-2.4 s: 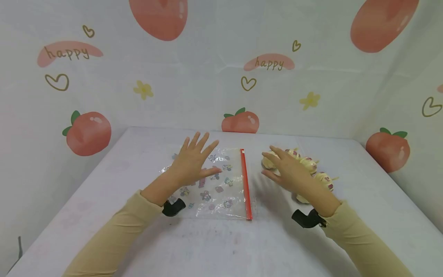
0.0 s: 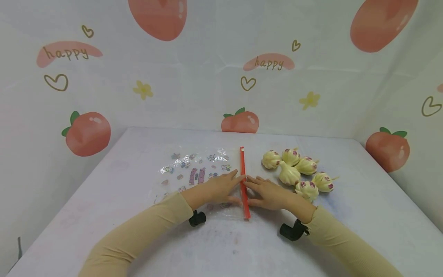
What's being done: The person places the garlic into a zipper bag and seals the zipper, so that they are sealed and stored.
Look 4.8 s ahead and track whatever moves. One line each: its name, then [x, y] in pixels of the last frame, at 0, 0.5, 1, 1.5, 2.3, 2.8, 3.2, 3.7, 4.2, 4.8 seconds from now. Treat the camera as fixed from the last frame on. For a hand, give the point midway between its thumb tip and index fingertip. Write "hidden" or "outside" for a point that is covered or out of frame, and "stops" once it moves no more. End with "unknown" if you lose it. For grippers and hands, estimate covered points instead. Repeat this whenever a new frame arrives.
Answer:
garlic bulb: [289, 175] [289, 175] [289, 175] [289, 175] [289, 175] [289, 175] [289, 175] [289, 173] [289, 173] [287, 166]
left hand: [244, 191] [239, 193] [234, 185] [228, 176] [226, 174] stops
right hand: [243, 194] [239, 195] [241, 193] [242, 194] [248, 183] [277, 164] [286, 168] [284, 172] [284, 172] [284, 166]

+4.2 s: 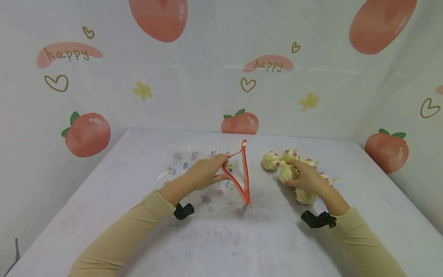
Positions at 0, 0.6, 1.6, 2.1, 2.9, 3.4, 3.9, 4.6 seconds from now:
garlic bulb: [289, 174] [287, 167] [275, 165] [265, 168] [253, 174] [247, 175] [242, 177] [238, 178]
right hand: [284, 173] [284, 167] [271, 165] [260, 169] [247, 175] [241, 176] [237, 177] [235, 178]

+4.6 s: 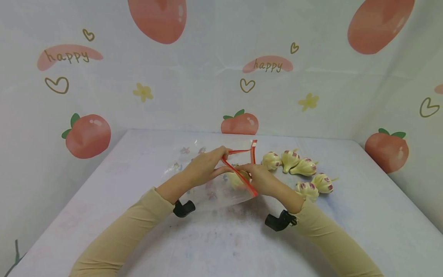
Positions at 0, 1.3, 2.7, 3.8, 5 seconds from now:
garlic bulb: [237, 178] [229, 173] stops
garlic bulb: [307, 192] [307, 192] [307, 192] [303, 192] [295, 177]
left hand: [227, 167] [219, 161] [218, 163] stops
right hand: [235, 178] [263, 163] [294, 181] [294, 187] [288, 175]

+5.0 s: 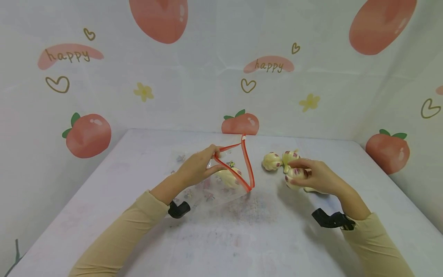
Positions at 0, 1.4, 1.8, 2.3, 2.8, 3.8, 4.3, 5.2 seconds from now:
garlic bulb: [230, 176] [230, 176] [231, 177] [232, 178] [232, 178] [231, 178] [229, 178] [202, 188]
garlic bulb: [297, 178] [280, 168] [273, 169] [265, 170] [258, 172] [249, 177] [244, 178] [222, 179]
left hand: [219, 165] [221, 165] [221, 165] [221, 166] [222, 166] [226, 165] [228, 163] [224, 156]
right hand: [289, 175] [272, 169] [265, 170] [257, 172] [251, 173] [243, 177] [238, 178] [251, 170]

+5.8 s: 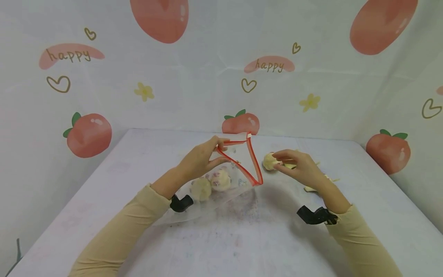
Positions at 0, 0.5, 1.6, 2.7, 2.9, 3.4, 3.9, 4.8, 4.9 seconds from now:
garlic bulb: [319, 185] [319, 185] [319, 185] [322, 185] [323, 182] [318, 175] [311, 170] [296, 164] [295, 164]
right hand: [273, 163] [297, 160] [322, 177] [321, 182] [321, 179] [317, 173] [311, 168] [294, 162] [292, 162]

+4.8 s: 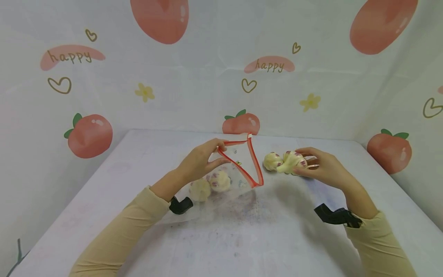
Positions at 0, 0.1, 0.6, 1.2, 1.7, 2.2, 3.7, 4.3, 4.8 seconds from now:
garlic bulb: [296, 163] [294, 163] [288, 159] [276, 159] [266, 162] [261, 165] [244, 174] stops
right hand: [294, 162] [293, 161] [287, 159] [275, 160] [264, 163] [258, 166] [254, 167] [271, 161] [291, 156]

